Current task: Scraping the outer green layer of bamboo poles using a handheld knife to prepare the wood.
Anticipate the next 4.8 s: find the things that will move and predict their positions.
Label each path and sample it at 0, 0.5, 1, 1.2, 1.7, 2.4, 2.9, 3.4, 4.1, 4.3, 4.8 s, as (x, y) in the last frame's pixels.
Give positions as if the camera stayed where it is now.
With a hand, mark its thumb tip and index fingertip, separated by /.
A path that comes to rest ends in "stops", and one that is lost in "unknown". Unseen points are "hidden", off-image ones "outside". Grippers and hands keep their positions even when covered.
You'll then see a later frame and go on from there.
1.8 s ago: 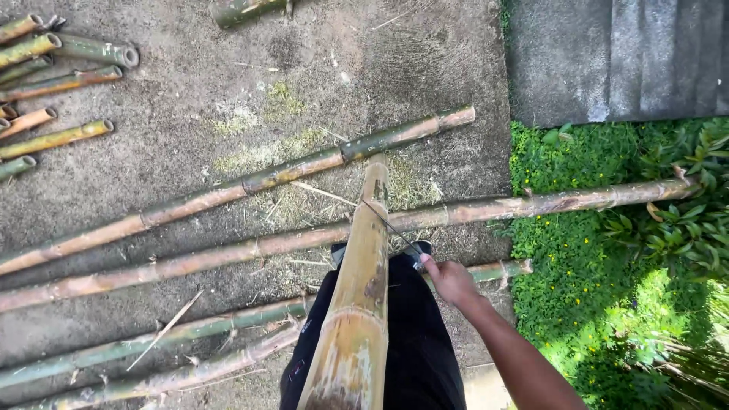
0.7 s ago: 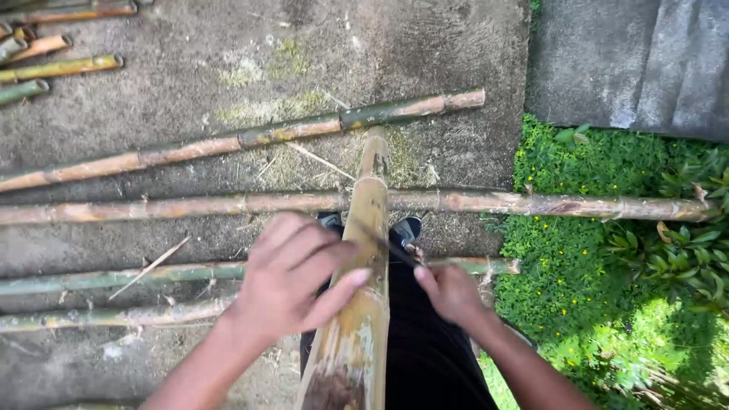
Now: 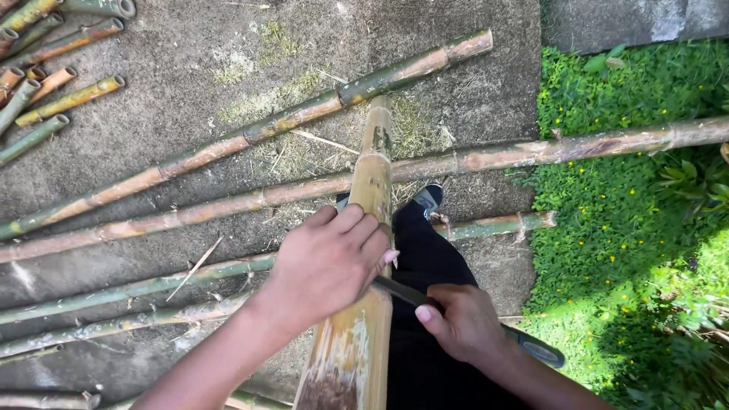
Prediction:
long knife with blue-black handle: (424, 301) (412, 231) (406, 186) (406, 197) (420, 305) (407, 231) (394, 186) (419, 289) (411, 247) (409, 235) (409, 204)
thick tan scraped bamboo pole: (367, 233) (363, 235) (359, 236) (364, 239) (385, 219) (370, 223) (359, 232) (399, 205) (390, 208) (379, 215) (369, 219)
left hand: (386, 262)/(376, 246) (397, 191)/(383, 186) (390, 159)/(374, 154) (385, 176)/(361, 169) (385, 295)/(374, 286) (383, 209)/(378, 203) (369, 162)/(366, 161) (388, 268)/(385, 254) (391, 222)/(381, 217) (385, 205)/(384, 197) (388, 175)/(380, 173)
right hand: (416, 310)/(439, 314) (412, 235)/(422, 250) (404, 187)/(414, 201) (400, 196)/(414, 207) (418, 316)/(437, 316) (405, 235)/(413, 249) (395, 187)/(407, 209) (417, 298)/(434, 303) (411, 251)/(417, 265) (405, 234)/(413, 250) (406, 207)/(422, 231)

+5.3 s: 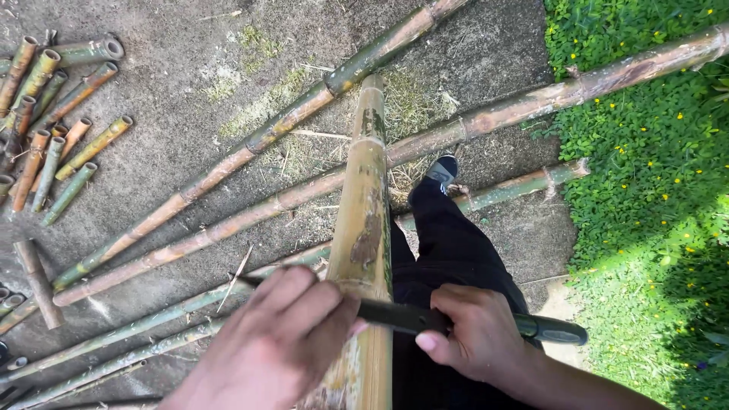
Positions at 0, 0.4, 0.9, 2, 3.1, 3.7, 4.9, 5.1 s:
long knife with blue-black handle: (417, 319) (411, 248) (421, 245) (428, 246) (435, 266) (440, 275) (441, 264) (427, 186)
thick tan scraped bamboo pole: (362, 225) (361, 222) (365, 222) (374, 215) (384, 214) (390, 208) (384, 219) (362, 228)
left hand: (359, 338)/(350, 310) (362, 238)/(360, 227) (369, 232)/(369, 221) (375, 231)/(378, 224) (382, 249)/(390, 241) (382, 259)/(392, 245) (382, 238)/(390, 243) (377, 164)/(375, 163)
right hand: (417, 338)/(447, 322) (401, 255)/(423, 260) (407, 252)/(441, 257) (416, 255)/(438, 263) (425, 272)/(449, 276) (428, 286)/(456, 291) (428, 270)/(451, 273) (409, 185)/(431, 203)

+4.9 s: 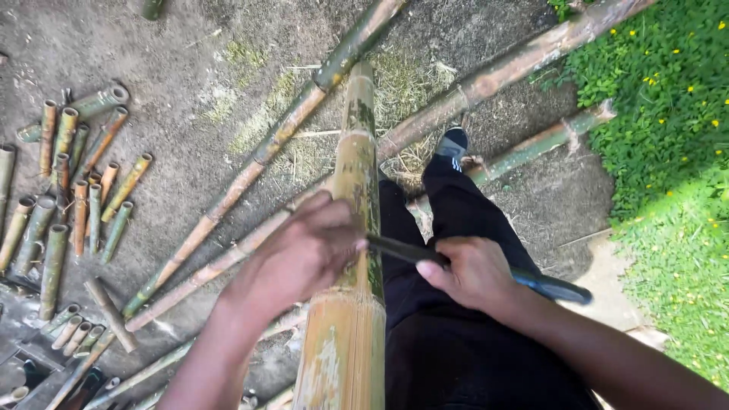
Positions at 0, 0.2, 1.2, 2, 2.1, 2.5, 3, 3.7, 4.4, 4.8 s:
long knife with blue-black handle: (433, 257) (417, 177) (399, 295) (402, 340) (405, 321) (409, 310) (419, 308) (424, 302) (425, 287) (421, 289)
thick tan scraped bamboo pole: (354, 223) (350, 231) (328, 265) (248, 294) (262, 290) (282, 289) (294, 290) (297, 284) (311, 278) (306, 281)
left hand: (356, 242)/(363, 246) (355, 165)/(353, 164) (398, 401)/(293, 404) (284, 323)/(262, 341) (293, 307)/(272, 330) (306, 291)/(288, 317) (319, 318)/(295, 328) (316, 303)/(295, 312) (324, 280)/(308, 288) (308, 280)/(302, 258)
right hand: (417, 265)/(446, 264) (396, 180)/(426, 194) (403, 313)/(417, 304) (391, 362)/(433, 338) (394, 343)/(434, 322) (395, 328)/(437, 311) (402, 330)/(444, 313) (400, 314)/(444, 301) (402, 297)/(445, 287) (401, 307)/(448, 295)

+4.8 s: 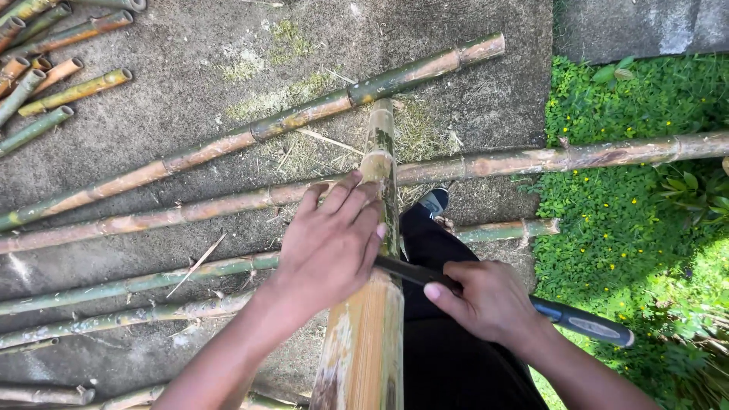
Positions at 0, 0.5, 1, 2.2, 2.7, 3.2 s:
long knife with blue-black handle: (444, 280) (438, 248) (432, 228) (435, 234) (444, 273) (439, 229)
left hand: (381, 231)/(377, 211) (385, 198)/(382, 161) (384, 181)/(379, 164) (383, 193)/(365, 200) (374, 246)/(367, 212) (374, 199)/(369, 179)
right hand: (427, 290)/(462, 293) (422, 248)/(441, 260) (419, 225)/(429, 232) (412, 236)/(441, 249) (416, 280)/(452, 285) (411, 227)/(430, 232)

